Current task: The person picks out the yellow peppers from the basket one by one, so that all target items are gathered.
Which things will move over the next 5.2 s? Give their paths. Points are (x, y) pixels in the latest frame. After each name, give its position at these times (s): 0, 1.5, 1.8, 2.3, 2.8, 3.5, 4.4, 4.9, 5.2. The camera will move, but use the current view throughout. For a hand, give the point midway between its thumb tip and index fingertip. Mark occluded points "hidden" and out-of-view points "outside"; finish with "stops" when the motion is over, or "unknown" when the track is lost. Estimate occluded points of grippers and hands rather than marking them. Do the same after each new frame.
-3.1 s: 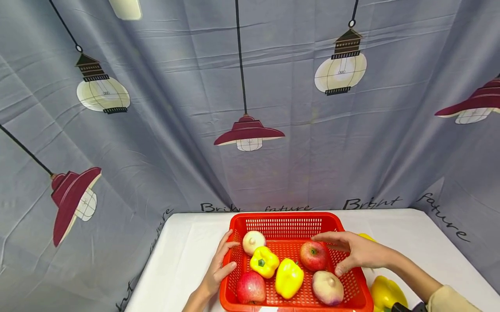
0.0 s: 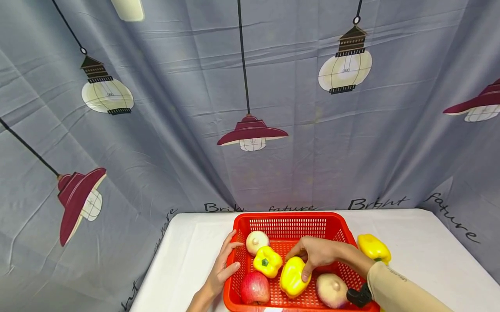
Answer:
yellow bell pepper: (295, 277) (303, 249) (311, 243) (326, 242) (345, 239) (380, 240) (405, 248) (411, 252) (409, 254)
right hand: (298, 273) (312, 243) (321, 238) (338, 238) (360, 235) (398, 237) (428, 250) (435, 256) (432, 257)

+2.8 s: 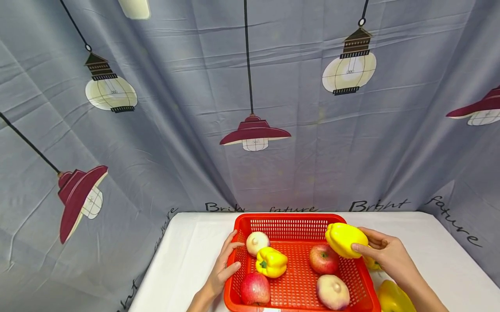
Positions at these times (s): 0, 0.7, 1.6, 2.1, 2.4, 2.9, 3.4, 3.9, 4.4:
yellow bell pepper: (347, 240) (382, 242) (407, 250) (412, 254) (410, 256) (408, 258) (405, 256) (406, 256) (401, 252)
right hand: (362, 237) (400, 240) (429, 252) (437, 259) (433, 260) (427, 260) (422, 258) (423, 258) (428, 259)

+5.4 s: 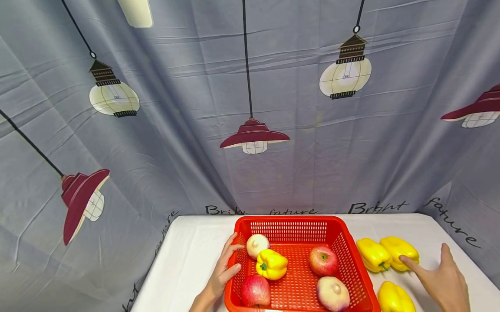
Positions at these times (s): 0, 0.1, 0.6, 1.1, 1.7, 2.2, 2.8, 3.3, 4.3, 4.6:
right hand: (434, 255) (433, 252) (416, 239) (396, 236) (369, 230) (352, 228) (329, 229) (311, 237) (288, 253) (286, 256)

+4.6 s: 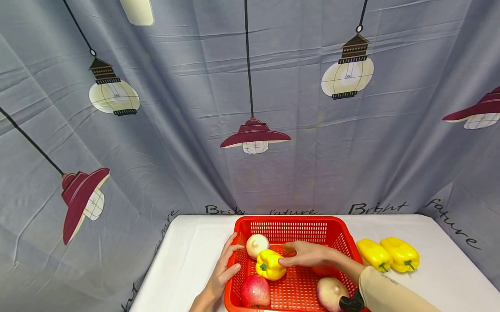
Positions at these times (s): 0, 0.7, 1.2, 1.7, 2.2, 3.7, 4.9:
yellow bell pepper: (271, 265) (271, 265) (271, 265) (274, 265) (274, 263) (288, 268) (340, 293)
right hand: (286, 257) (277, 259) (272, 263) (275, 268) (276, 267) (291, 264) (342, 283)

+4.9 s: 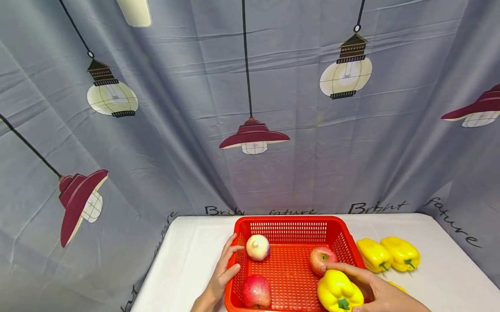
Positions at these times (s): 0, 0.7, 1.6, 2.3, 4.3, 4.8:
yellow bell pepper: (340, 293) (382, 303) (427, 306) (437, 303) hidden (429, 292)
right hand: (342, 282) (383, 297) (424, 303) (441, 301) unknown

